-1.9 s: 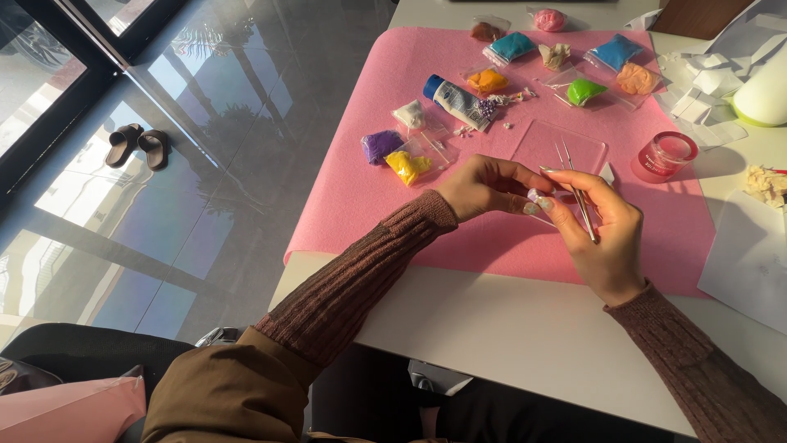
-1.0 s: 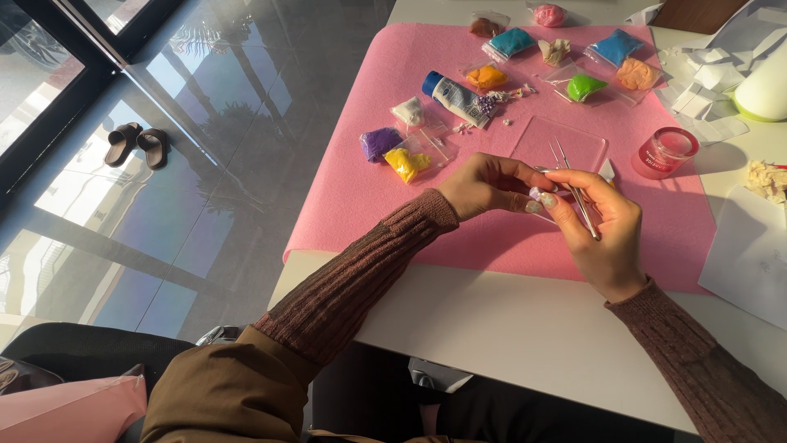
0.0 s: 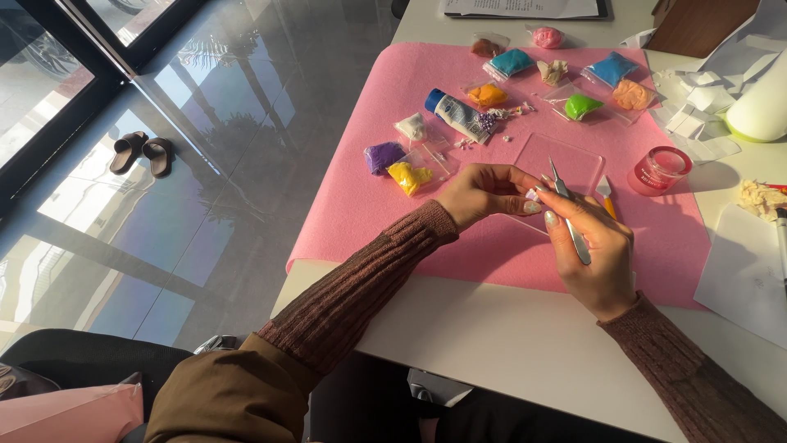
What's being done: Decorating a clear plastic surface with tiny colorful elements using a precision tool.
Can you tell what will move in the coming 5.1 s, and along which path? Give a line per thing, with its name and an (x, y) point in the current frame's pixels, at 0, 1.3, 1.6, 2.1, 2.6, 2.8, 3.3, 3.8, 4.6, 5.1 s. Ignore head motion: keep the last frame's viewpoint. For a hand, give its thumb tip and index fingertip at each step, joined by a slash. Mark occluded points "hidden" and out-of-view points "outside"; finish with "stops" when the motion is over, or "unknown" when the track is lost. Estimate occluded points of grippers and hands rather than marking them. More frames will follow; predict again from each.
metal tweezers: (568, 213) (577, 207) (572, 211) (574, 212) (603, 188) (582, 194) (598, 183) (582, 207) (579, 206) (594, 183)
left hand: (537, 210)/(541, 187) (540, 226)/(546, 193) (535, 218)/(541, 196) (534, 210)/(537, 194) stops
right hand: (554, 210)/(539, 190) (565, 207)/(545, 198) (567, 214)/(538, 198) (570, 214)/(544, 192) (635, 180)/(599, 173) (609, 204)/(607, 199) (605, 207)/(604, 191) (578, 208)/(574, 206) (578, 207)/(576, 205) (599, 197)/(595, 191)

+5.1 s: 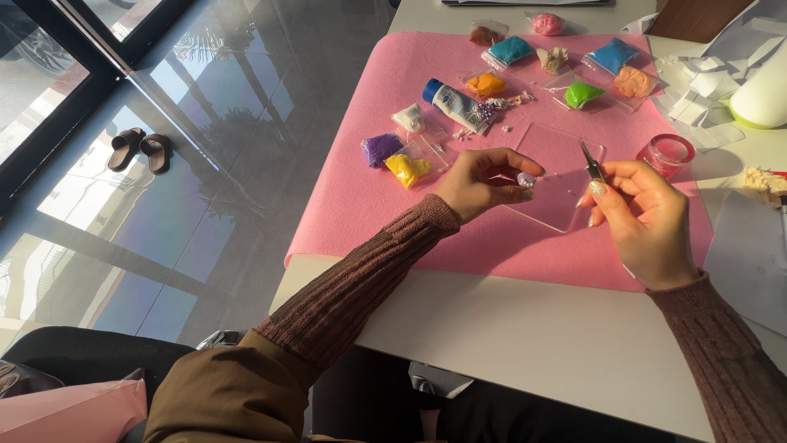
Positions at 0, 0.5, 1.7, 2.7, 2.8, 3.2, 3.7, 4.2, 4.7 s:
small lavender clay piece: (526, 180) (533, 189) (544, 205) (477, 138) (478, 139) (486, 149) (489, 155) stops
metal tweezers: (595, 171) (609, 194) (607, 182) (663, 210) stops
left hand: (532, 196)/(537, 175) (540, 204)/(547, 184) (547, 221)/(553, 202) (475, 154)/(477, 132) (478, 152)/(479, 134) (491, 164)/(488, 140) (493, 169)/(491, 146) stops
right hand: (600, 185)/(595, 179) (572, 198)/(574, 195) (590, 193)/(582, 177) (596, 184)/(590, 174) (560, 184)/(559, 176) (541, 189)/(539, 184) (526, 243)/(514, 239) (514, 234)/(505, 231) (517, 253)/(513, 242)

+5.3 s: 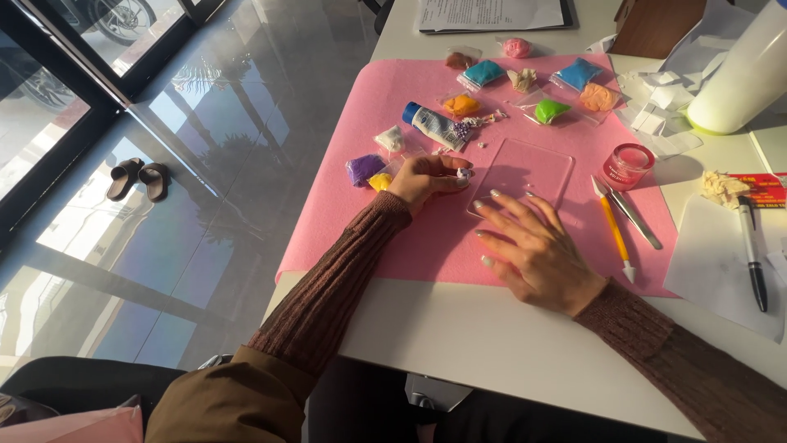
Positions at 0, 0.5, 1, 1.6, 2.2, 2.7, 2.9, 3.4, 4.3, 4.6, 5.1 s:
small lavender clay piece: (465, 174) (464, 171) (464, 171) (463, 171) (462, 169) (462, 169) (461, 169) (462, 170) (465, 170) (466, 169) (486, 185)
metal tweezers: (632, 215) (632, 215) (632, 215) (632, 215) (632, 215) (616, 206) (638, 240) (664, 131) (545, 216) (538, 223) (577, 202)
tiny pink bead: hidden hidden hidden hidden (489, 241) (489, 241) (489, 241) (489, 241) (489, 241) (492, 239) (510, 200)
left hand: (468, 186)/(467, 167) (469, 181)/(466, 162) (467, 177)/(466, 161) (468, 179)/(465, 162) (462, 177)/(464, 163) (462, 182)/(465, 163) (461, 183)/(464, 162) (461, 184)/(465, 163) (470, 181)/(471, 159) (470, 180)/(472, 158) (488, 197)/(495, 177)
right hand: (484, 257)/(480, 241) (499, 254)/(484, 240) (493, 265)/(486, 251) (494, 263)/(484, 248) (637, 198)/(635, 193) (624, 217)/(616, 194) (635, 221)/(615, 181) (643, 191)/(617, 147) (511, 222)/(507, 228) (507, 229)/(503, 235) (543, 197)/(537, 197)

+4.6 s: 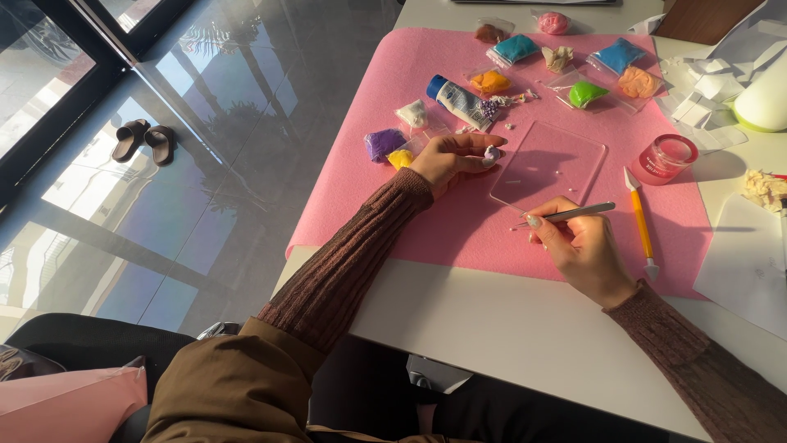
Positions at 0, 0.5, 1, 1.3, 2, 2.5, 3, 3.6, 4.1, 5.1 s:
small lavender clay piece: (493, 151) (513, 170) (538, 181) (539, 182) (536, 178) (537, 179) (538, 180) (538, 181) (537, 183) (549, 187)
metal tweezers: (569, 214) (621, 194) (630, 185) (627, 185) (611, 218) (602, 213) (605, 209) (602, 213) (604, 217) (606, 206)
tiny pink bead: (514, 228) (539, 188) (544, 174) hidden hidden hidden hidden hidden hidden hidden
left hand: (496, 164)/(500, 141) (515, 183)/(524, 163) (533, 194)/(551, 165) (534, 194)/(550, 169) (532, 190)/(548, 159) (541, 193)/(546, 162) (541, 195)/(546, 163) (541, 196)/(545, 164) (545, 202)/(546, 173) (540, 196)/(554, 170)
right hand: (534, 218)/(529, 224) (580, 186)/(572, 186) (589, 173)/(588, 176) (584, 175)/(582, 179) (594, 188)/(574, 170) (581, 185)/(561, 172) (585, 185)/(569, 171) (579, 186)/(561, 174) (579, 189)/(566, 174) (550, 209)/(575, 176)

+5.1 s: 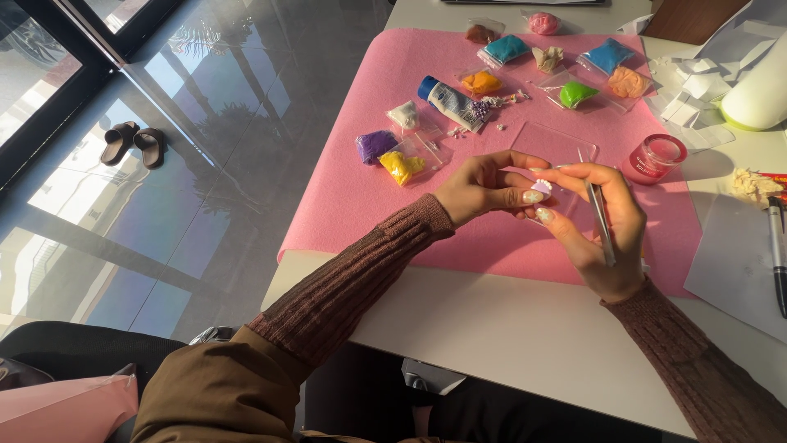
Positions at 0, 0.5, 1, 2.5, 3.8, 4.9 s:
small lavender clay piece: (541, 188) (541, 192) (541, 190) (510, 172) (479, 171) (479, 171)
metal tweezers: (598, 209) (597, 221) (593, 226) (633, 216) (580, 203) (596, 181)
left hand: (532, 196)/(547, 171) (532, 202)/(548, 178) (532, 202)/(546, 190) (516, 186)/(522, 170) (518, 246)/(514, 203) (518, 244)/(509, 202)
right hand: (543, 210)/(566, 177) (544, 206)/(565, 182) (551, 208)/(561, 188) (602, 194)/(596, 167) (567, 196)/(555, 184) (627, 189)/(610, 181)

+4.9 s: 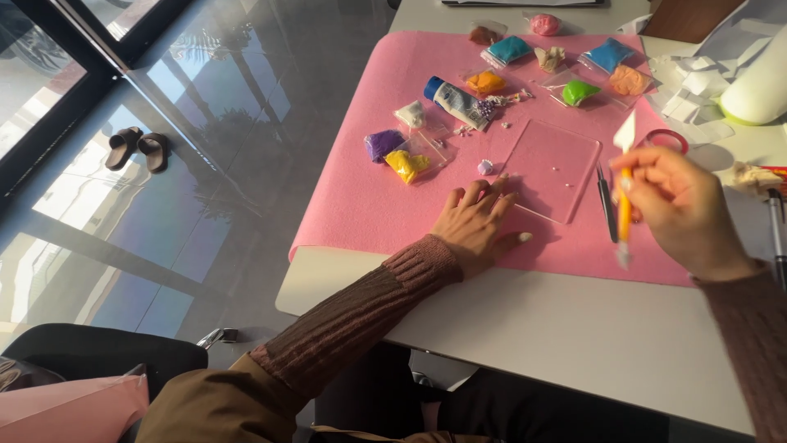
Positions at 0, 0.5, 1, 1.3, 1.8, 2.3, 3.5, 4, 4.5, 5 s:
yellow sculpting tool with white tips: (625, 197) (589, 202) (607, 193) (590, 204) (580, 207) (580, 208) (577, 211) (582, 208) (617, 202) (577, 209)
right hand: (632, 181)/(615, 173) (590, 189)/(573, 162) (576, 182)/(566, 173) (555, 191)/(560, 188) (549, 197)/(552, 195) (552, 197)/(554, 199) (545, 201)/(546, 196) (553, 198)/(551, 195) (578, 193)/(576, 193) (546, 201)/(547, 196)

